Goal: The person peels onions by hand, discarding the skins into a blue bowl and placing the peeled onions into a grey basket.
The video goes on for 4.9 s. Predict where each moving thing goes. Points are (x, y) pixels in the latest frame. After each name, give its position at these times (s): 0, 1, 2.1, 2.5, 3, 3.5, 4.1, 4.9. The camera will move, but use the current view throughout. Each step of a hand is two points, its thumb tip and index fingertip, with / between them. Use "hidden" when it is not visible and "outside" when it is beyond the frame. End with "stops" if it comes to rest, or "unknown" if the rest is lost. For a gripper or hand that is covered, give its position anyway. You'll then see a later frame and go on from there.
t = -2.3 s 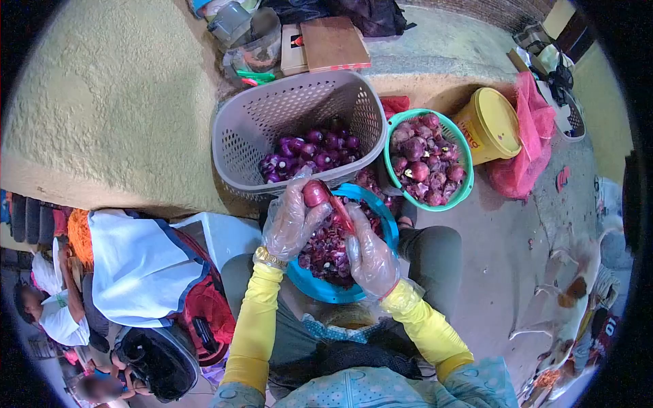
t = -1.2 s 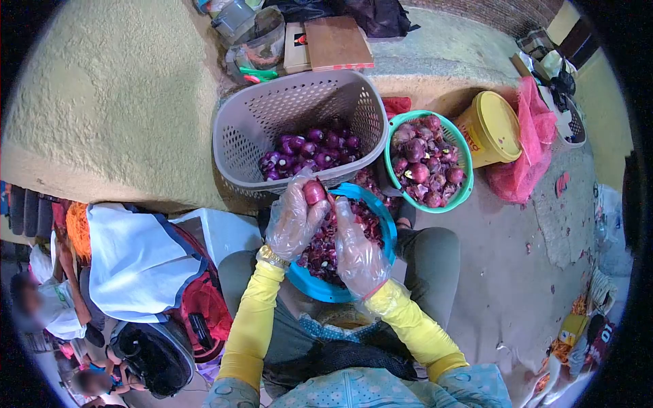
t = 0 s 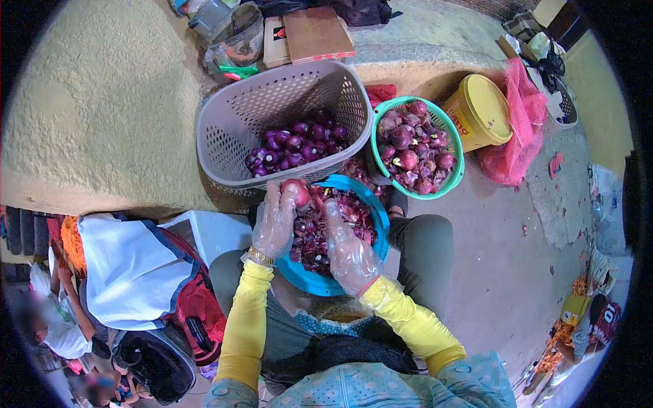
red onion: (295, 193) (281, 181) (295, 171) (303, 176) (307, 185) (307, 188) (304, 183) (302, 192)
small knife with red handle: (319, 205) (347, 220) (323, 163) (325, 165) (324, 174) (324, 177) (324, 178) (321, 186)
left hand: (291, 203)/(291, 183) (267, 176)/(278, 167) (274, 152)/(306, 153) (287, 156)/(313, 156) (298, 162)/(324, 165) (294, 165)/(322, 169) (292, 163)/(317, 166) (287, 168)/(305, 172)
right hand: (334, 240)/(335, 200) (351, 234)/(341, 219) (307, 193)/(332, 166) (308, 198)/(336, 169) (311, 207)/(333, 174) (311, 207)/(340, 179) (310, 201)/(333, 175) (307, 212)/(318, 182)

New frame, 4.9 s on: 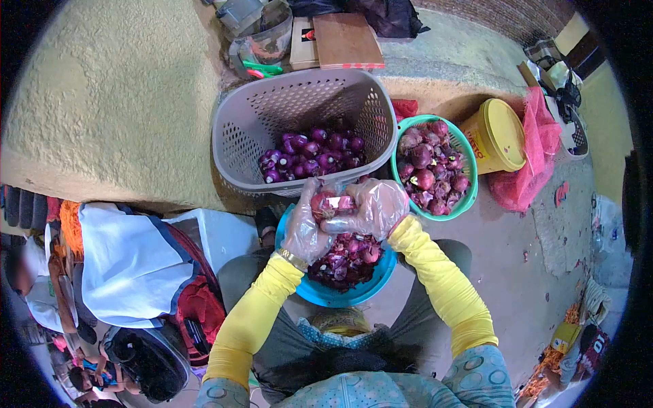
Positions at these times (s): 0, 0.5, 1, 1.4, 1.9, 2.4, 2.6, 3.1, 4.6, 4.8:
red onion: (323, 205) (323, 221) (323, 209) (316, 204) (317, 207) (319, 208) (313, 204) (315, 203) (297, 195) (303, 192)
small knife with red handle: (344, 202) (344, 218) (344, 206) (337, 207) (339, 206) (340, 206) (335, 205) (337, 205) (348, 226) (344, 216)
left hand: (310, 179)/(328, 185) (306, 201)/(325, 202) (307, 185)/(327, 189) (292, 185)/(315, 186) (299, 181)/(318, 186) (300, 175)/(321, 183) (292, 178)/(312, 185) (291, 181)/(315, 187) (270, 173)/(298, 173) (276, 169)/(304, 168)
right hand: (328, 227)/(341, 196) (328, 243)/(342, 217) (331, 225)/(347, 210) (318, 224)/(343, 210) (323, 228)/(342, 205) (325, 227)/(338, 202) (315, 228)/(338, 208) (319, 223)/(342, 211) (339, 246)/(363, 228) (337, 238)/(353, 224)

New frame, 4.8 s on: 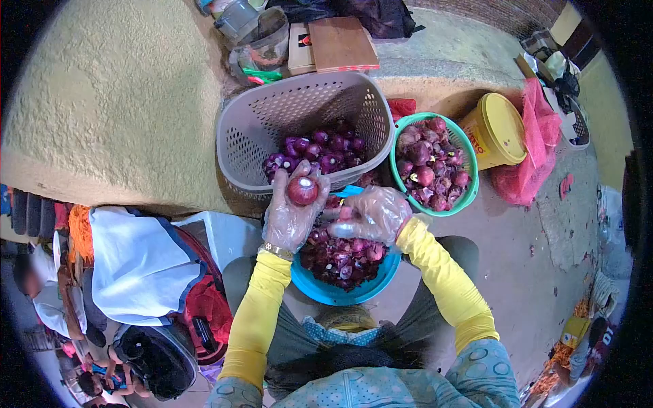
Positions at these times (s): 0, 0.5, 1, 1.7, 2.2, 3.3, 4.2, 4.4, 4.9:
red onion: (302, 191) (310, 183) (313, 185) (326, 207) (321, 202) (318, 198) (315, 191) stops
small knife with red handle: (342, 212) (351, 160) (357, 167) (351, 202) (351, 206) (343, 217) (343, 191) (345, 190) (349, 185)
left hand: (276, 170)/(303, 167) (286, 169)/(299, 163) (293, 168)/(317, 166) (318, 181)/(338, 188) (309, 166)/(342, 191) (297, 166)/(328, 178) (298, 170)/(314, 167) (302, 171)/(320, 166) (299, 170)/(314, 168)
right hand: (336, 233)/(352, 220) (352, 179)/(348, 175) (349, 181)/(357, 169) (338, 228)/(361, 204) (339, 224)/(357, 206) (333, 235)/(349, 218) (326, 217)/(340, 193) (328, 210)/(339, 191) (333, 202)/(351, 189)

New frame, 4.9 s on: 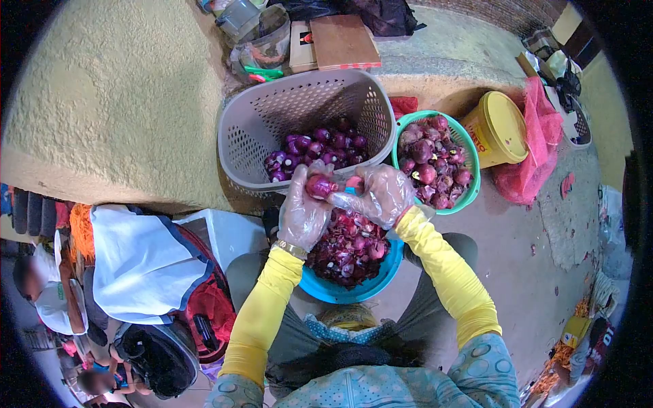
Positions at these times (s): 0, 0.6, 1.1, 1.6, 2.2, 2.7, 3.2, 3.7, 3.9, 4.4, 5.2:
red onion: (319, 187) (320, 185) (322, 184) (326, 186) (325, 186) (327, 185) (319, 181) (327, 187) (335, 194) (330, 200) (315, 189)
small knife with red handle: (351, 183) (348, 185) (352, 184) (352, 187) (354, 184) (354, 183) (353, 195) (359, 180) (358, 185) (354, 200) (347, 206)
left hand: (301, 167)/(316, 165) (301, 170)/(313, 166) (303, 171)/(321, 164) (304, 174)/(320, 164) (312, 172)/(326, 160) (310, 171)/(328, 165) (297, 166)/(316, 158) (305, 167)/(333, 164) (317, 168)/(348, 174) (323, 171)/(345, 177) (298, 164)/(323, 173)
right hand: (335, 200)/(353, 187) (334, 201)/(354, 189) (337, 197)/(346, 181) (338, 195)/(343, 185) (337, 196)/(351, 181) (340, 191)/(352, 190) (341, 210)/(352, 199) (344, 200)/(363, 185) (342, 212)/(364, 190) (341, 218)/(361, 205) (336, 227)/(351, 210)

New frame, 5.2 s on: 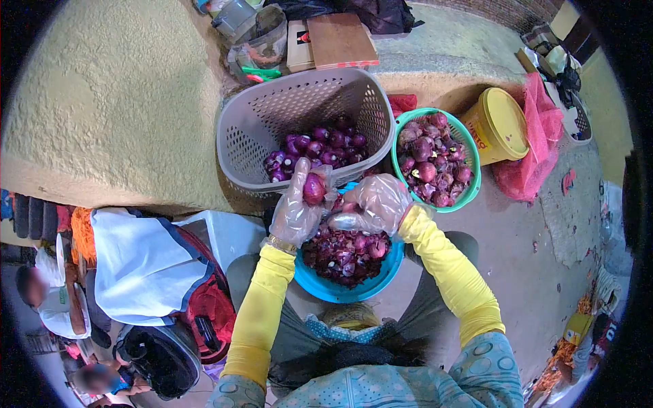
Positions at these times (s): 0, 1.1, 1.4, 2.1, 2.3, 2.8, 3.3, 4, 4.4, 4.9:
red onion: (313, 189) (324, 194) (312, 185) (325, 184) (325, 183) (327, 185) (323, 179) (326, 190) stops
small knife with red handle: (346, 206) (345, 201) (342, 216) (352, 179) (353, 177) (352, 180) (359, 178) (352, 190) (346, 208) (351, 186)
left hand: (296, 164)/(322, 172) (315, 171)/(336, 178) (293, 165)/(316, 165) (308, 167)/(329, 160) (305, 170)/(326, 161) (312, 172)/(331, 160) (301, 164)/(324, 156) (315, 169)/(329, 174) (305, 165)/(324, 166) (314, 171)/(328, 167)
right hand: (335, 227)/(350, 209) (331, 215)/(339, 197) (336, 235)/(354, 220) (335, 204)/(348, 181) (334, 198)/(350, 181) (337, 192)/(346, 181) (342, 196)/(362, 184) (338, 205)/(365, 197) (336, 223)/(360, 212) (336, 208)/(356, 189)

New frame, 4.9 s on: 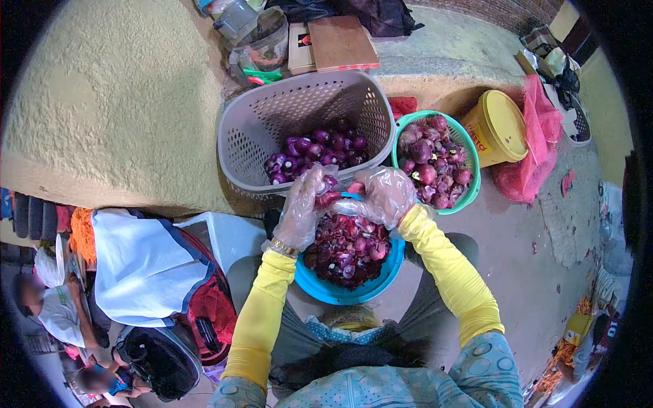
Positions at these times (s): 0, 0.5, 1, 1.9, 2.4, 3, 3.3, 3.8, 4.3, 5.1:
red onion: (325, 189) (328, 196) (319, 193) (324, 196) (307, 189) (317, 194) (321, 197) stops
small knife with red handle: (352, 188) (350, 198) (346, 209) (347, 200) (342, 207) (348, 194) stops
left hand: (316, 173)/(329, 169) (321, 176)/(337, 180) (301, 165)/(324, 174) (310, 171)/(333, 178) (287, 165)/(304, 163) (305, 173)/(322, 172) (312, 175)/(332, 177) (314, 176)/(331, 177) (316, 174)/(332, 172) (337, 199)/(330, 170)
right hand: (338, 210)/(358, 191) (337, 211)/(357, 207) (338, 227)/(354, 212) (334, 210)/(358, 208) (332, 228)/(351, 216) (334, 219)/(346, 197) (333, 215)/(340, 185) (332, 212)/(337, 193) (333, 214)/(345, 200) (335, 207)/(336, 194)

